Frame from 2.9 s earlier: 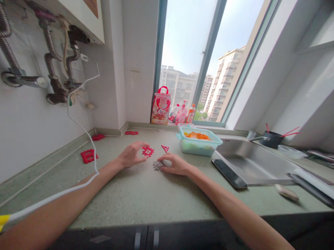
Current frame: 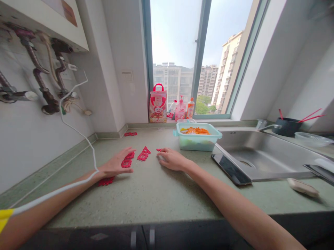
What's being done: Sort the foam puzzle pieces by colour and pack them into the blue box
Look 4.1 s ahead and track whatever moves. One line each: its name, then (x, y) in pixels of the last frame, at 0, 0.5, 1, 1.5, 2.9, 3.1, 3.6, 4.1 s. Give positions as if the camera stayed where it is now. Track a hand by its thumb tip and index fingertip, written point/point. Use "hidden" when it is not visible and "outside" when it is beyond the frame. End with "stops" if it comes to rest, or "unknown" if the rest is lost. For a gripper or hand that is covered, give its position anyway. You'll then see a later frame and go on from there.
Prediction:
red foam puzzle piece: (130, 134) (135, 132) (136, 137) (143, 147) stops
red foam puzzle piece: (128, 160) (146, 148) (146, 148) (151, 153) (149, 158) stops
red square foam puzzle piece: (143, 161) (143, 161) (143, 161) (156, 159) (159, 164) stops
red triangular foam piece: (160, 150) (161, 152) (163, 151) (168, 153) (169, 150) (170, 150) (159, 145) (159, 147)
left hand: (133, 170)/(136, 150) (140, 131)/(139, 131) (144, 143)/(142, 140) (148, 161)/(151, 151) (148, 162)/(151, 153) stops
right hand: (161, 161)/(156, 156) (162, 161)/(158, 152) (166, 155)/(161, 152) (169, 155)/(167, 152) (170, 153)/(167, 148) (170, 153)/(168, 150) (158, 149)/(157, 148) (161, 149)/(162, 150)

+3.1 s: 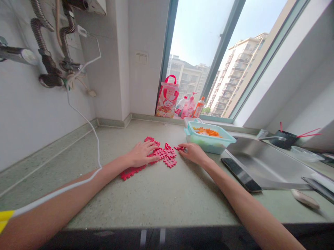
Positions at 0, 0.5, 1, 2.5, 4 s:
red triangular foam piece: (179, 148) (169, 142) (167, 143) hidden hidden
left hand: (159, 158)/(160, 149) (159, 158)/(160, 149) (159, 159)/(159, 150) (158, 155)/(159, 149) (156, 151)/(154, 145)
right hand: (180, 151)/(177, 148) (168, 145)/(166, 144) (170, 146)/(170, 146) (175, 157)/(173, 154) (174, 163)/(178, 159)

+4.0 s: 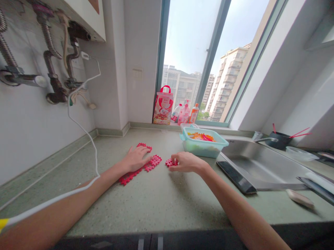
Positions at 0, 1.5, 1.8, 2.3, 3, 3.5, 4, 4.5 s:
red foam puzzle piece: (145, 147) (147, 149) (147, 149) (140, 145) (140, 145) (150, 155) (155, 157) (155, 157)
red foam puzzle piece: (152, 163) (150, 165) (150, 165) (147, 165) (147, 165) (157, 165) (144, 171) (145, 171)
red square foam puzzle piece: (171, 162) (157, 160) (157, 160) (158, 160) (158, 142) stops
left hand: (153, 157)/(151, 151) (153, 155)/(156, 155) (153, 155)/(156, 156) (149, 151)/(148, 150) (150, 152)/(149, 150) (152, 146)/(154, 152) (135, 135)/(144, 142) (138, 136)/(146, 146)
right hand: (171, 168)/(174, 164) (160, 164)/(153, 158) (158, 167)/(155, 161) (158, 167)/(158, 161) (168, 151)/(165, 143) (160, 168)/(158, 165) (147, 178)/(140, 175) (147, 179)/(144, 173)

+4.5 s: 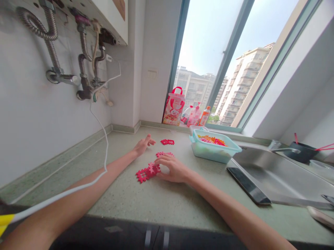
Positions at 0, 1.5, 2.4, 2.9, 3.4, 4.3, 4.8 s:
red square foam puzzle piece: (167, 142) (167, 142) (167, 142) (167, 142) (167, 142) (171, 141) (161, 149)
left hand: (149, 134)/(156, 144) (156, 142)/(156, 147) (159, 160)/(159, 154) (159, 159)/(159, 155) (158, 148)/(161, 145) (173, 143)/(172, 140) (161, 151)/(163, 148)
right hand: (157, 176)/(154, 170) (209, 136)/(209, 135) (173, 162)/(171, 159) (174, 159)/(173, 154) unknown

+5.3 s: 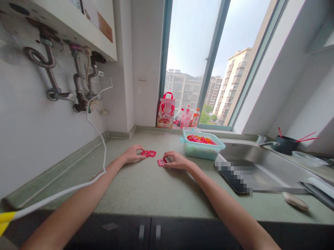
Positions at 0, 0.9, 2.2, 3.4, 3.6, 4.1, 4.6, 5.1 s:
light blue plastic box: (202, 145) (202, 145) (202, 145) (193, 145) (181, 145) (159, 141) stops
red foam puzzle piece: (162, 162) (156, 162) (197, 134) hidden hidden hidden hidden hidden
red square foam puzzle piece: (149, 153) (157, 161) (197, 134) hidden hidden hidden hidden hidden
left hand: (146, 157)/(144, 152) (157, 168)/(159, 160) (157, 167)/(160, 152) (156, 154)/(157, 148) (152, 148)/(154, 142) (149, 142)/(146, 136) (147, 140)/(146, 136) (147, 140)/(146, 134)
right hand: (162, 166)/(162, 161) (158, 166)/(160, 159) (195, 137)/(201, 133) (209, 141)/(212, 140) (197, 138)/(199, 140) (174, 146)/(176, 136) (176, 150)/(180, 137) (185, 148)/(191, 142)

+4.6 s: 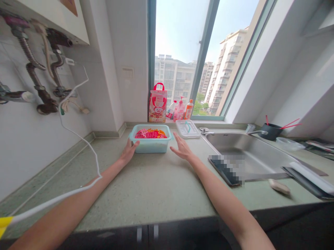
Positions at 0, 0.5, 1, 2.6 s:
clear lid with blue handle: (187, 128) (187, 128) (182, 128) (130, 125)
right hand: (171, 147)/(174, 133) (180, 144)/(185, 136) (182, 134)/(187, 131) (159, 130)/(161, 133)

